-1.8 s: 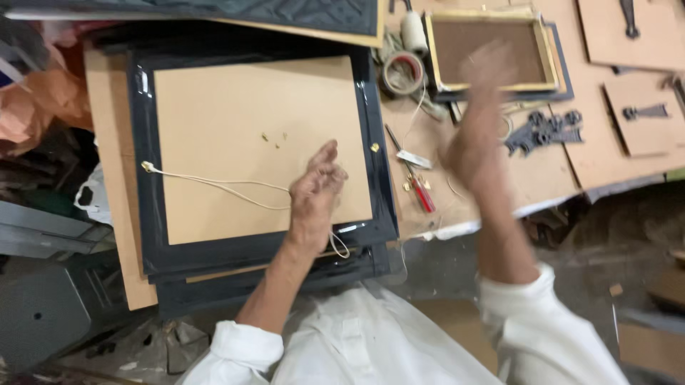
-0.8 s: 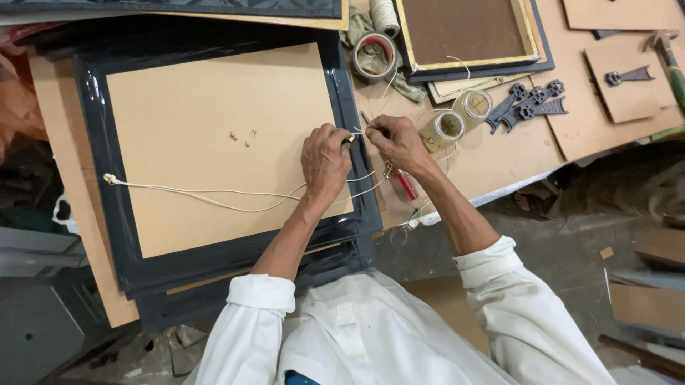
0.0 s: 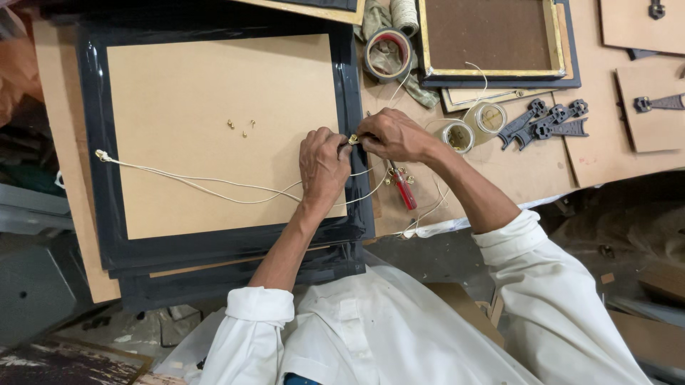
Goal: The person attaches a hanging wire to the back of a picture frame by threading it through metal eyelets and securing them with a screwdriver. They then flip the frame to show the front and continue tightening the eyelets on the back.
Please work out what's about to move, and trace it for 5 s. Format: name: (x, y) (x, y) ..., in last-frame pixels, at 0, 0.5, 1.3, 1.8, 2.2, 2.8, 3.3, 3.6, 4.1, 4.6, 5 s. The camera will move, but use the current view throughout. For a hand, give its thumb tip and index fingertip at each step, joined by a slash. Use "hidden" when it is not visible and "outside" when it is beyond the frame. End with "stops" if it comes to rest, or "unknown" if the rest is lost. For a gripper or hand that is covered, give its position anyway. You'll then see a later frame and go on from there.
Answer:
white hanging cord: (252, 194) (245, 186) (200, 144) (197, 143) (201, 143) (198, 143) (212, 145) (208, 146) (204, 153) (205, 153) (219, 146)
left hand: (349, 149)/(344, 142) (342, 143)/(346, 138) (272, 134)/(270, 135) (278, 133)/(282, 122) (281, 138)/(281, 133) (286, 136)/(281, 119) (288, 138)/(281, 139) (275, 136)/(265, 147) (254, 158)/(250, 145) (274, 169)/(260, 159) (286, 159)/(285, 162)
right hand: (367, 141)/(364, 139) (360, 131)/(362, 137) (271, 120)/(277, 131) (295, 133)/(293, 138) (294, 133)/(298, 131) (294, 127)/(291, 131) (295, 134)/(293, 133) (290, 137)/(297, 134) (280, 132)/(283, 136) (285, 149)/(285, 151) (319, 139)/(330, 138)

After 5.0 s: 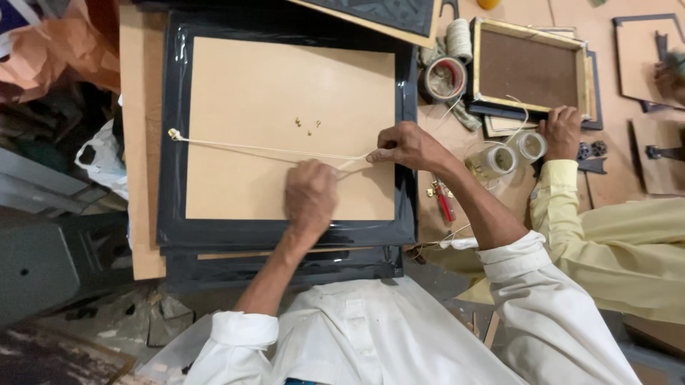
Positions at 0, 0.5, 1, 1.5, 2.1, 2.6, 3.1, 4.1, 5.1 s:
left hand: (340, 172)/(338, 174) (365, 145)/(366, 152) (361, 158)/(364, 153) (373, 165)/(368, 159) (321, 163)/(338, 139) (293, 133)/(300, 129) (294, 107)/(298, 102) (258, 161)/(258, 161) (329, 156)/(325, 158)
right hand: (369, 157)/(377, 158) (376, 156)/(368, 159) (380, 154)/(374, 149) (375, 154)/(372, 158) (395, 158)/(396, 141) (313, 129)/(310, 123) (312, 145)/(314, 141) (396, 199)/(395, 184) (370, 170)/(371, 165)

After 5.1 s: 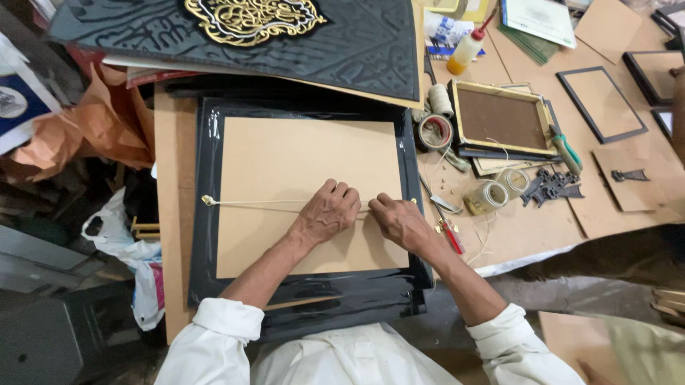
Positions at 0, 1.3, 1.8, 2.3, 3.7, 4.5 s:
black picture frame with tan backing: (311, 196) (261, 241) outside outside (321, 15) hidden
white hanging cord: (300, 205) (263, 247) (263, 247) (263, 247) (263, 247) hidden
left hand: (344, 205)/(340, 208) (120, 283)/(102, 277) outside outside (277, 130)/(285, 113) (400, 186)/(400, 180)
right hand: (380, 215)/(380, 210) (390, 258)/(398, 242) outside outside (427, 222)/(431, 208) (451, 234)/(451, 217)

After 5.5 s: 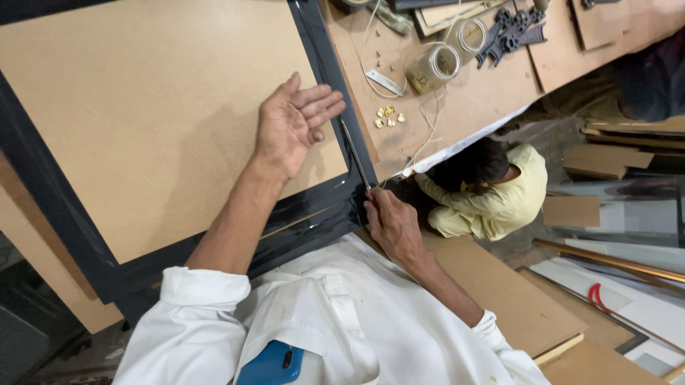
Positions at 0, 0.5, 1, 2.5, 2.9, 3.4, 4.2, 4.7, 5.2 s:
red-handled screwdriver: (363, 176) (363, 182) (363, 180) (392, 108) (390, 90) (380, 64) (152, 268) (141, 279) (135, 278)
left hand: (294, 73)/(322, 82) (290, 75)/(321, 86) (291, 78)/(322, 89) (325, 75)/(354, 98) (327, 78)/(357, 98) (324, 80)/(353, 92) outside outside/(4, 192) outside/(41, 165)
right hand: (368, 203)/(372, 193) (367, 207)/(371, 200) (364, 207)/(370, 197) (407, 125)/(404, 114) (409, 92)/(421, 95) (384, 60)/(400, 65) (166, 307)/(164, 290) (133, 318)/(132, 302) (130, 318)/(128, 305)

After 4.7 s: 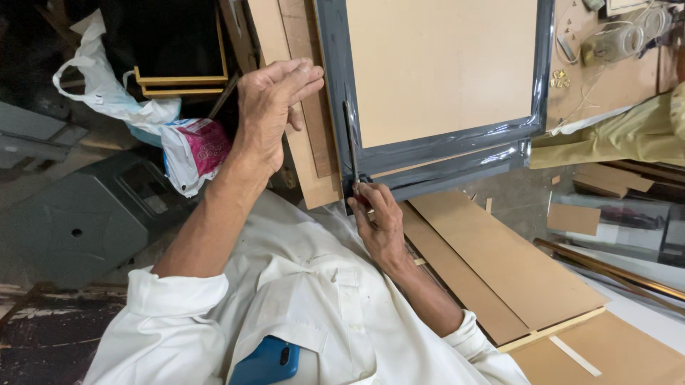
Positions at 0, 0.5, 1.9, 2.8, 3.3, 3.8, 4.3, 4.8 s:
red-handled screwdriver: (354, 171) (353, 168) (392, 107) (370, 45) (367, 39) (586, 19) outside (660, 140)
left hand: (305, 70)/(308, 61) (315, 40)/(326, 46) (327, 30)/(364, 64) (308, 55)/(309, 52) (301, 42)/(326, 56) (340, 32)/(320, 4) (602, 49)/(603, 44) (597, 31)/(591, 33)
right hand: (352, 201)/(358, 186) (353, 200)/(360, 187) (399, 135)/(401, 113) (415, 49)/(437, 36) (403, 67)/(422, 71) (596, 71)/(610, 50) outside (649, 159)/(667, 151)

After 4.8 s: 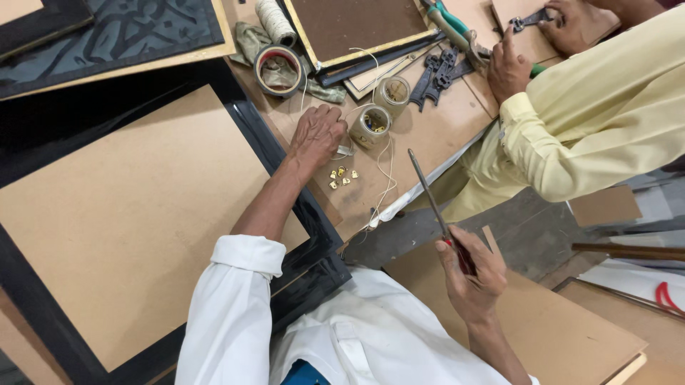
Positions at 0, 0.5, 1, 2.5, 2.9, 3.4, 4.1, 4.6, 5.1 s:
red-handled screwdriver: (439, 217) (416, 228) (417, 237) (374, 231) (378, 230) (387, 213) (395, 201) (428, 200) (404, 215)
single small brass screw: hidden hidden hidden (333, 179) (337, 181) (348, 170) (358, 155) (388, 140) (360, 168)
left hand: (343, 128)/(342, 129) (347, 135)/(343, 133) (349, 118)/(342, 129) (325, 173)/(334, 171) (329, 175)/(339, 175) (344, 163)/(350, 163) (354, 144)/(361, 144) (349, 175)/(351, 170) (335, 168)/(332, 150)
right hand: (440, 243)/(452, 228) (418, 253)/(430, 239) (420, 262)/(430, 248) (387, 258)/(391, 242) (391, 259)/(394, 241) (398, 241)/(404, 223) (403, 224)/(407, 208) (434, 227)/(444, 212) (421, 245)/(427, 229)

